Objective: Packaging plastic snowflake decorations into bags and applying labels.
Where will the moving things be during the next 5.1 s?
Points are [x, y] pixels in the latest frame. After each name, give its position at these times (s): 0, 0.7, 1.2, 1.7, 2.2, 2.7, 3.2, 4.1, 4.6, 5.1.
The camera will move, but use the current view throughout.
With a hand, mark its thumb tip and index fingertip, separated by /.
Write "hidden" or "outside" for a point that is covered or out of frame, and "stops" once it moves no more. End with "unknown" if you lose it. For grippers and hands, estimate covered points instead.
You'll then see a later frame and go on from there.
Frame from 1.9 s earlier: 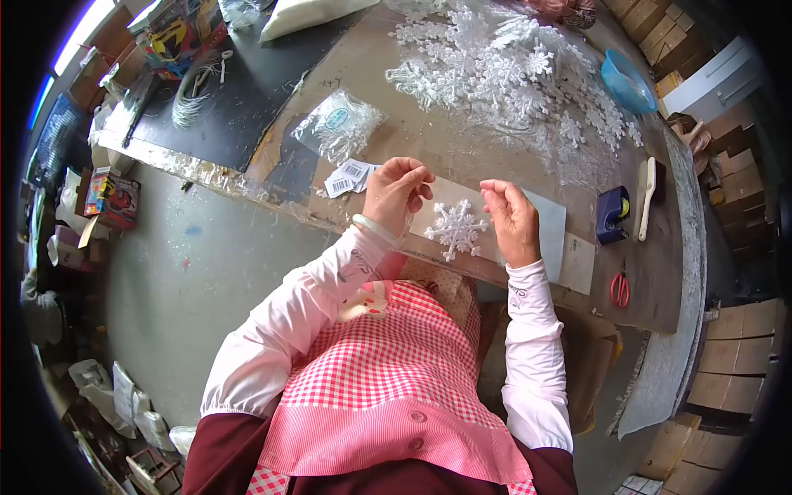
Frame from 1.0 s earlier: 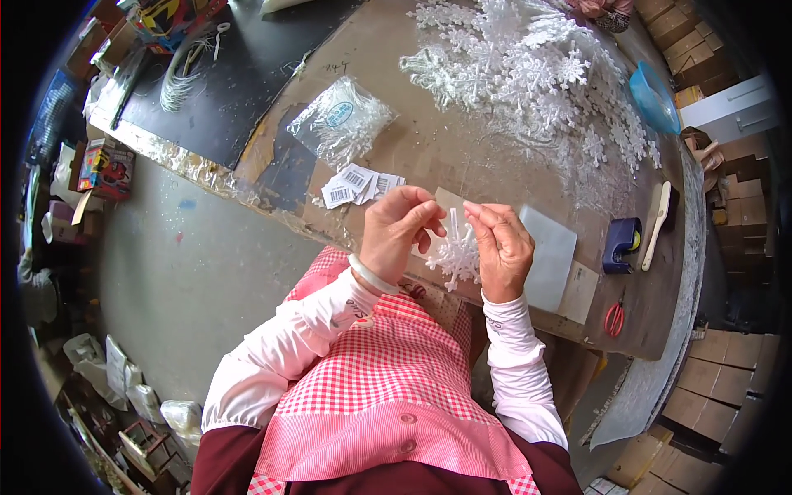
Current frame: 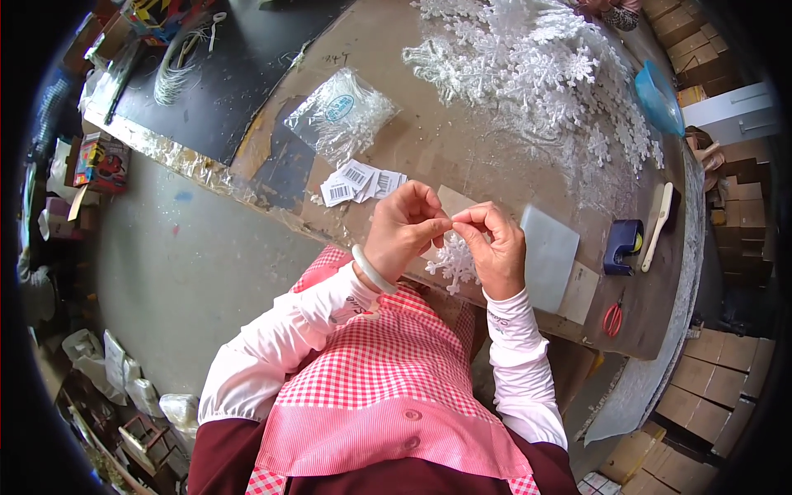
small clear plastic bag: hidden [540, 256] [536, 242] [512, 212] [489, 190] [490, 200] hidden hidden [575, 243] [558, 215]
left hand: [454, 220]/[443, 206] [440, 184]/[439, 165] [528, 238]/[515, 247] [499, 164]/[497, 183] [480, 191]/[495, 142] [487, 184]/[490, 182] [524, 202]/[521, 200] [525, 190]/[525, 187] [555, 232]/[554, 230] [535, 223]/[533, 215]
right hand: [463, 223]/[469, 220] [535, 272]/[544, 268] [549, 236]/[555, 239] [520, 201]/[525, 191] [505, 194]/[523, 200] [502, 191]/[512, 194] [544, 178]/[546, 183] [569, 170]/[583, 180] [594, 237]/[601, 240] [584, 225]/[593, 224]

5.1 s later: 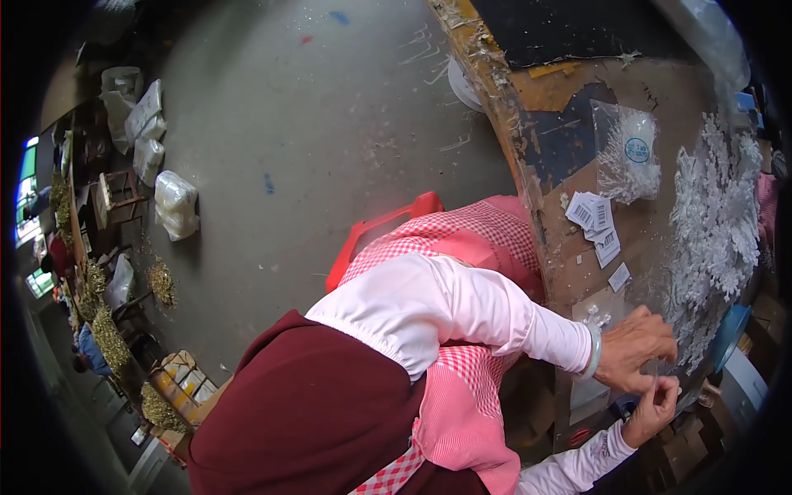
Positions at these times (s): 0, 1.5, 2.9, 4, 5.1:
white plastic snowflake: [595, 319] [595, 319] [595, 319] [702, 362] [639, 340]
white barcode tag: [619, 277] [619, 277] [619, 277] [662, 321] hidden
small clear plastic bag: [660, 369] [661, 341] [685, 274] [665, 317] [638, 333]
left hand: [658, 372]/[660, 366] [682, 312]/[686, 322] [700, 258]/[701, 258] [659, 299]/[679, 300] [667, 313]/[666, 323]
right hand: [655, 381]/[660, 387] [665, 364]/[657, 366] [574, 342]/[585, 346] [679, 377]/[686, 381] [654, 339]/[662, 329]

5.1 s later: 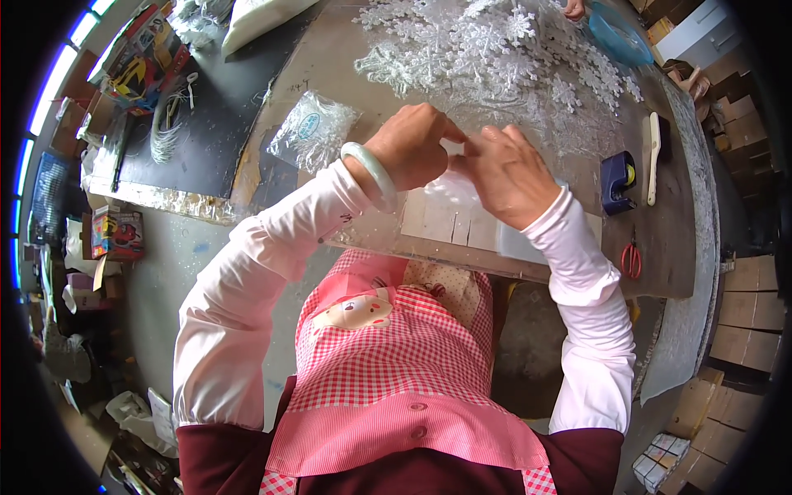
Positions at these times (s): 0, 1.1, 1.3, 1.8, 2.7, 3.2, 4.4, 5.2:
white plastic snowflake: [453, 186] [473, 165] [474, 171] [476, 186] [482, 195] [489, 216] [507, 215] [503, 210]
white barcode tag: hidden [462, 195] [459, 197] [464, 210] [462, 217] [456, 234] hidden hidden
small clear plastic bag: [453, 183] [477, 172] [479, 174] [474, 189] [477, 196] [481, 214] [506, 211] [500, 209]
thin adhesive backing strip: hidden hidden [512, 159] [467, 152] [517, 180] [534, 193] hidden hidden
left hand: [436, 146]/[466, 143] [471, 190]/[476, 168] [470, 183]/[468, 178] [472, 196]/[472, 191] [466, 205]/[467, 199] [476, 223]/[480, 215] [506, 202]/[502, 201] [499, 195]/[502, 192]
right hand: [472, 163]/[464, 150] [521, 166]/[520, 157] [543, 159]/[543, 151] [497, 147]/[507, 145] [539, 192]/[551, 167] [526, 191]/[533, 191] [630, 188]/[627, 194] [615, 219]/[615, 223]

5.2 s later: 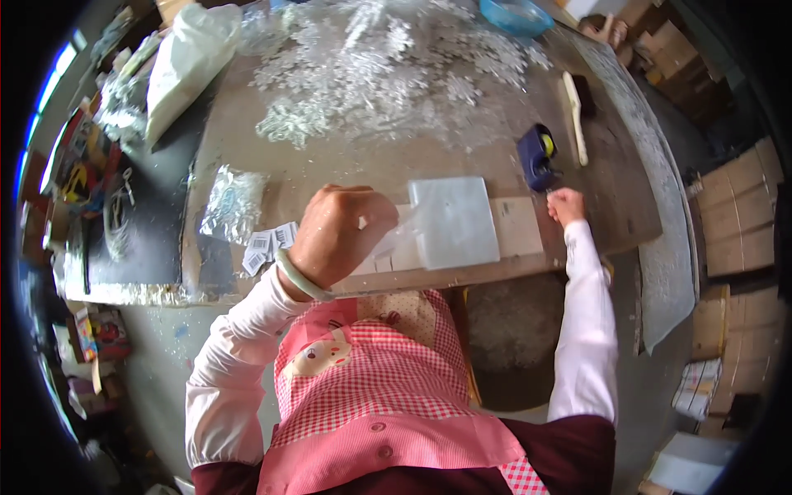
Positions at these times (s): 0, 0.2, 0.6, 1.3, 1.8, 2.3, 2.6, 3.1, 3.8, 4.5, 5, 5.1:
white plastic snowflake: [394, 235] [391, 240] [392, 240] [375, 254] [399, 243] [419, 257] [485, 295] [542, 328] hidden hidden hidden hidden
white barcode tag: hidden hidden [385, 251] [387, 254] [389, 256] [410, 272] hidden hidden hidden hidden hidden hidden
small clear plastic bag: [398, 233] [393, 237] [392, 236] [380, 249] [399, 239] [422, 254] [443, 257] [542, 328] hidden hidden hidden hidden
left hand: [393, 220]/[395, 217] [390, 221]/[393, 217] [382, 220]/[388, 211] [395, 226]/[402, 216] [394, 225]/[394, 217] [417, 236]/[413, 230] [437, 251]/[435, 243] [401, 284]/[406, 249] [373, 245]/[339, 216] [379, 231]/[340, 204] [381, 232]/[348, 209] [379, 233]/[350, 212]
right hand: [552, 193]/[553, 197] [502, 193]/[509, 154] [423, 204]/[428, 158] [409, 220]/[410, 207] [419, 215]/[424, 193] [445, 228]/[459, 221] [467, 237]/[474, 235] [573, 334]/[572, 324] [501, 206]/[503, 181] [458, 146]/[463, 119] [485, 172]/[494, 147] [489, 178]/[499, 152]

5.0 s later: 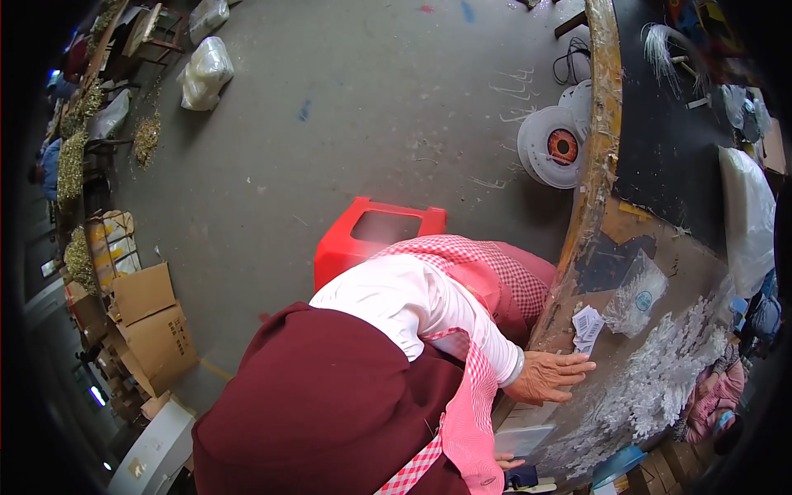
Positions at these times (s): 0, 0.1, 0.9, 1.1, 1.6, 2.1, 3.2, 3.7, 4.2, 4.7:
left hand: [547, 403]/[577, 393] [547, 401]/[575, 390] [550, 398]/[571, 390] [550, 397]/[571, 389] [551, 399]/[571, 390] [532, 400]/[559, 399] [560, 365]/[592, 366] [527, 371]/[560, 387] [522, 384]/[554, 395] [670, 364]/[696, 336]
right hand: [540, 451]/[551, 456] [534, 452]/[545, 457] [518, 456]/[531, 461] [518, 455]/[531, 460] [520, 452]/[534, 456] [508, 459]/[522, 464] [525, 440]/[516, 448] [490, 475]/[502, 467] [611, 427]/[616, 426] [508, 455]/[518, 458]

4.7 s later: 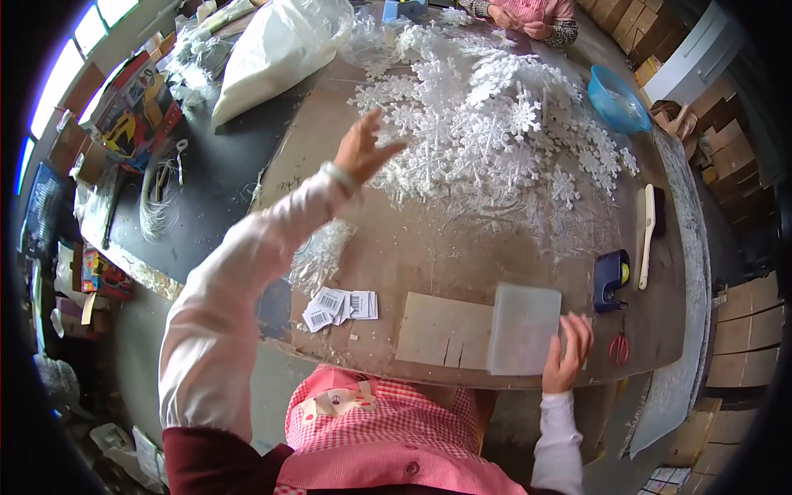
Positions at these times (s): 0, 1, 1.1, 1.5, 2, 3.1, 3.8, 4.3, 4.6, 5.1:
bunch of white plastic snowflakes: [421, 47] [443, 67] [438, 72] [433, 150] [437, 181] stops
left hand: [409, 148]/[380, 114] [463, 85]/[432, 59] [455, 94]/[422, 79] [442, 169]/[415, 163] [413, 161]/[408, 134] [452, 230]/[456, 216] [330, 294]/[332, 274] [340, 326]/[342, 312] [339, 322]/[335, 311] [331, 312]/[323, 308]
right hand: [558, 334]/[566, 317] [544, 365]/[561, 338] [545, 363]/[562, 337] [543, 358]/[559, 337] [545, 351]/[558, 333] [545, 349]/[549, 339] [461, 334]/[462, 322] [354, 300]/[353, 285] [369, 295]/[374, 290] [359, 269]/[366, 265]

